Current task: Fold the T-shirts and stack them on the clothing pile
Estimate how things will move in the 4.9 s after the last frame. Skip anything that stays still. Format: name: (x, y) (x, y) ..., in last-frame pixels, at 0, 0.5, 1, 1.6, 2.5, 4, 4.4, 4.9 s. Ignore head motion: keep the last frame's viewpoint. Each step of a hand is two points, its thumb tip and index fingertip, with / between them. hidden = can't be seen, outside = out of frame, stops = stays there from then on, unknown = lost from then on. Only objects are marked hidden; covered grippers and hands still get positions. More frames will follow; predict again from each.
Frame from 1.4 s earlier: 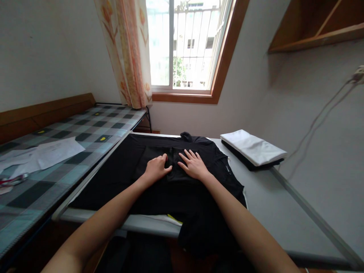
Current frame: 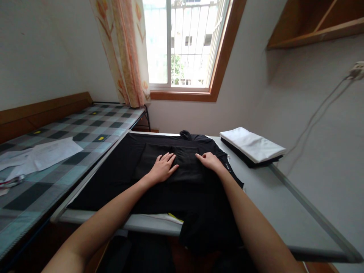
folded plain black garment: (174, 161) (171, 162) (179, 161) (193, 158) (174, 158) (177, 160) stops
left hand: (178, 166)/(177, 156) (148, 149)/(144, 149) (159, 150)/(152, 144) (170, 162)/(170, 157) (168, 157)/(161, 148) (173, 161)/(176, 150) (176, 170)/(176, 155) (166, 156)/(162, 152)
right hand: (196, 154)/(201, 161) (192, 153)/(195, 160) (202, 151)/(199, 148) (205, 143)/(206, 139) (177, 174)/(176, 153) (183, 156)/(178, 152) (174, 158)/(174, 150) (190, 150)/(189, 151)

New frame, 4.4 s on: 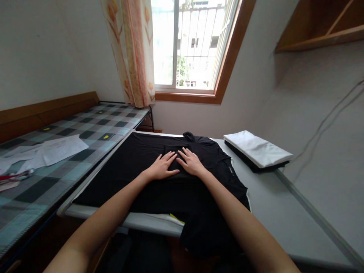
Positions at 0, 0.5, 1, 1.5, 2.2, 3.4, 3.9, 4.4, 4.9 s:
folded plain black garment: (178, 162) (181, 163) (180, 160) (172, 158) (181, 148) (181, 152) (181, 149) (180, 150) (175, 151)
left hand: (179, 171)/(179, 156) (169, 157)/(165, 153) (174, 157)/(168, 148) (163, 154)/(168, 147) (176, 163)/(187, 156) (164, 161)/(171, 157) (173, 161)/(179, 157) (163, 159)/(173, 155) (156, 155)/(162, 154)
right hand: (177, 159)/(177, 151) (193, 152)/(192, 153) (192, 153)/(190, 155) (196, 152)/(194, 153) (199, 152)/(196, 149) (195, 166)/(193, 160) (185, 163)/(178, 155) (190, 160)/(184, 153) (191, 163)/(186, 160)

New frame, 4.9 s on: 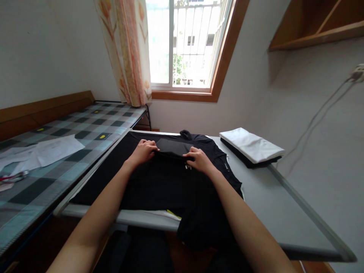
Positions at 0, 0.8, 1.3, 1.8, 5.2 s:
folded plain black garment: (172, 149) (172, 158) (173, 158) (172, 159) (248, 138)
left hand: (153, 153)/(159, 152) (174, 168)/(176, 152) (174, 165)/(178, 153) (174, 168)/(177, 155) (175, 165)/(176, 167)
right hand: (188, 160)/(182, 157) (184, 159)/(182, 151) (185, 156)/(189, 156) (186, 156)/(189, 156) (260, 143)/(275, 140)

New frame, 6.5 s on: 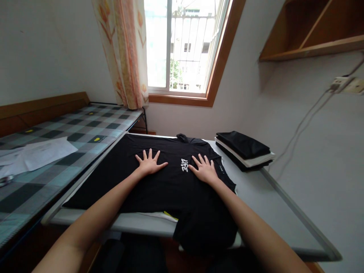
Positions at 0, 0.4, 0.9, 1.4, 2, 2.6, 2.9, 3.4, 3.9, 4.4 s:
black T-shirt with white lettering: (169, 177) (170, 168) (172, 159) (172, 160) (172, 159) (171, 158) (171, 156) stops
white T-shirt with yellow print: (163, 216) (188, 220) (219, 226) (221, 226) (220, 226) (220, 224) (217, 218) (216, 213) stops

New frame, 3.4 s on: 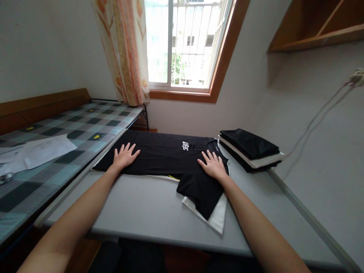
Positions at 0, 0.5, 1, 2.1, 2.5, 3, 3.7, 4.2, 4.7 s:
white T-shirt with yellow print: (218, 216) (217, 216) (217, 216) (217, 216) (217, 216) (212, 205) (211, 207) stops
left hand: (140, 151)/(135, 145) (152, 156)/(153, 148) unknown

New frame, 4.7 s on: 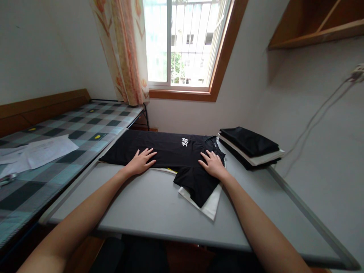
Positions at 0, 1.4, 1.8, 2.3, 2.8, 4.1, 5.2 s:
right hand: (199, 161)/(201, 153) (195, 161)/(195, 159) (197, 160)/(196, 161) (199, 160)/(199, 154) (200, 158)/(200, 151) (198, 160)/(199, 162) (226, 180)/(223, 172)

